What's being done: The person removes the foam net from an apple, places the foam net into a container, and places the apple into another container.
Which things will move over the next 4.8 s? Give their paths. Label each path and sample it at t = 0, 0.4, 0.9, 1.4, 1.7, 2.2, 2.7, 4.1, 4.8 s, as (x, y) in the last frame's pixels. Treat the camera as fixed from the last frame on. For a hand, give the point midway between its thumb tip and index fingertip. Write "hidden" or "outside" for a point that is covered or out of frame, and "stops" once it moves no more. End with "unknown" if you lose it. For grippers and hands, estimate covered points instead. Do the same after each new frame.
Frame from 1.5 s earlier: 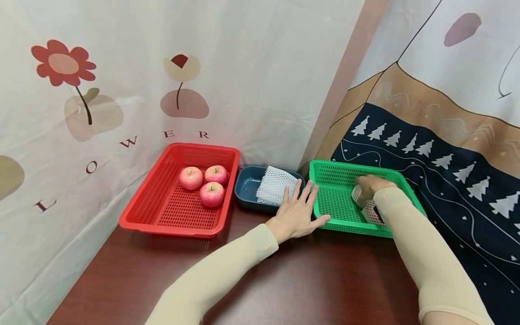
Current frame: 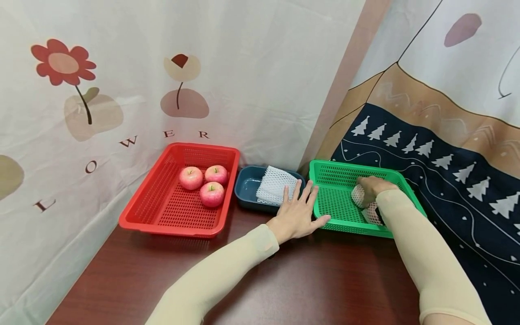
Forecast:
red apple: (361, 196) (360, 195) (355, 193) (350, 190) (345, 191) (337, 194) (335, 193) (324, 198) (302, 212)
white foam net: (360, 196) (359, 195) (354, 193) (350, 190) (344, 191) (337, 194) (334, 193) (323, 198) (301, 212)
right hand: (355, 195) (353, 195) (349, 192) (342, 189) (337, 190) (329, 192) (326, 192) (314, 196) (291, 210)

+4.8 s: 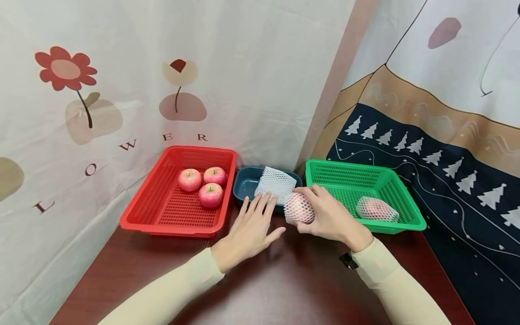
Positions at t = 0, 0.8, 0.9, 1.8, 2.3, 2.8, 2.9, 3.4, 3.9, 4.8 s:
red apple: (299, 209) (279, 227) (277, 229) (267, 229) (267, 232) (272, 228) (273, 227) (276, 225) (275, 229) (269, 232)
white foam net: (298, 209) (278, 227) (277, 229) (267, 229) (267, 232) (271, 228) (272, 227) (275, 225) (275, 229) (279, 232)
left hand: (273, 214) (258, 226) (257, 228) (252, 231) (248, 231) (247, 233) (247, 234) (250, 227) (257, 224) (268, 235)
right hand: (288, 207) (268, 226) (267, 228) (261, 231) (260, 232) (263, 229) (264, 227) (265, 225) (262, 229) (263, 229)

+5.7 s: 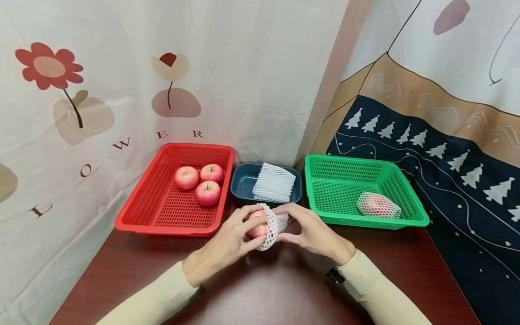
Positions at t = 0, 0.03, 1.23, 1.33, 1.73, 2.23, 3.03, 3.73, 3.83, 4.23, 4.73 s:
red apple: (261, 227) (260, 227) (249, 217) (248, 217) (243, 213) (236, 210) (225, 203) (213, 197) (212, 196) (206, 191) (200, 187)
white foam net: (273, 227) (273, 227) (274, 225) (274, 224) (278, 215) (277, 198) (271, 178) (267, 183) stops
left hand: (261, 231) (261, 232) (250, 220) (249, 218) (244, 213) (237, 211) (228, 205) (215, 198) (214, 197) (207, 191) (201, 187)
right hand: (267, 227) (267, 227) (275, 224) (276, 223) (281, 210) (278, 195) (273, 170) (266, 189) (265, 193) (257, 198) (256, 200)

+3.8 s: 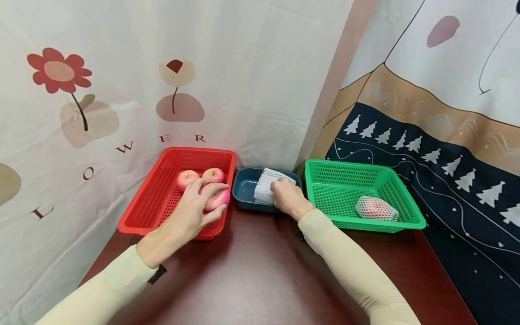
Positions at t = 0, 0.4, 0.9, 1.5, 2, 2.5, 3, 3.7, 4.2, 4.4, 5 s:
red apple: (216, 199) (211, 193) (204, 189) (197, 189) (195, 187) (190, 187) (184, 190) (181, 196) (179, 198) stops
left hand: (218, 199) (211, 193) (205, 189) (200, 188) (195, 188) (190, 190) (185, 191) (183, 197) (180, 200) (179, 200) (185, 196)
right hand: (266, 196) (259, 200) (258, 203) (263, 199) (273, 198) (286, 197) (299, 195) (314, 192) (323, 189) (327, 189) (335, 190)

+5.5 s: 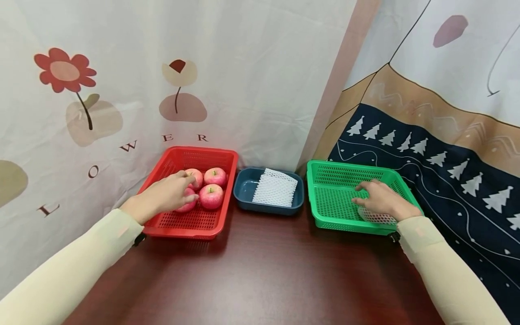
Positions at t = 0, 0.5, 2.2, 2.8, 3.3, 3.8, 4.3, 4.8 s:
left hand: (189, 194) (197, 195) (252, 206) (295, 215) (314, 221) (315, 217) stops
right hand: (348, 196) (359, 200) (363, 209) stops

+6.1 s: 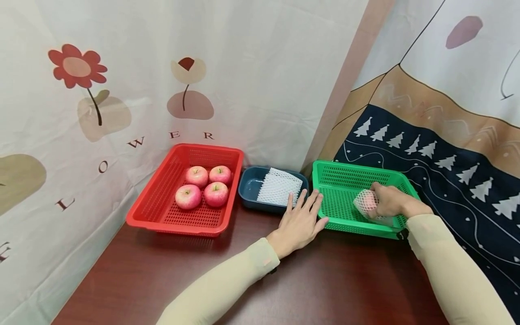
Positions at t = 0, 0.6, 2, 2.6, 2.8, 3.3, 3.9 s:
apple wrapped in white foam net: (370, 203) (359, 198) (341, 198) (335, 204) (331, 207) (318, 217) (294, 230)
left hand: (319, 206) (319, 206) (318, 207) (307, 213) (301, 217) (283, 226) (263, 229)
right hand: (363, 204) (351, 197) (333, 199) (326, 203) (322, 206) (309, 215) (285, 229)

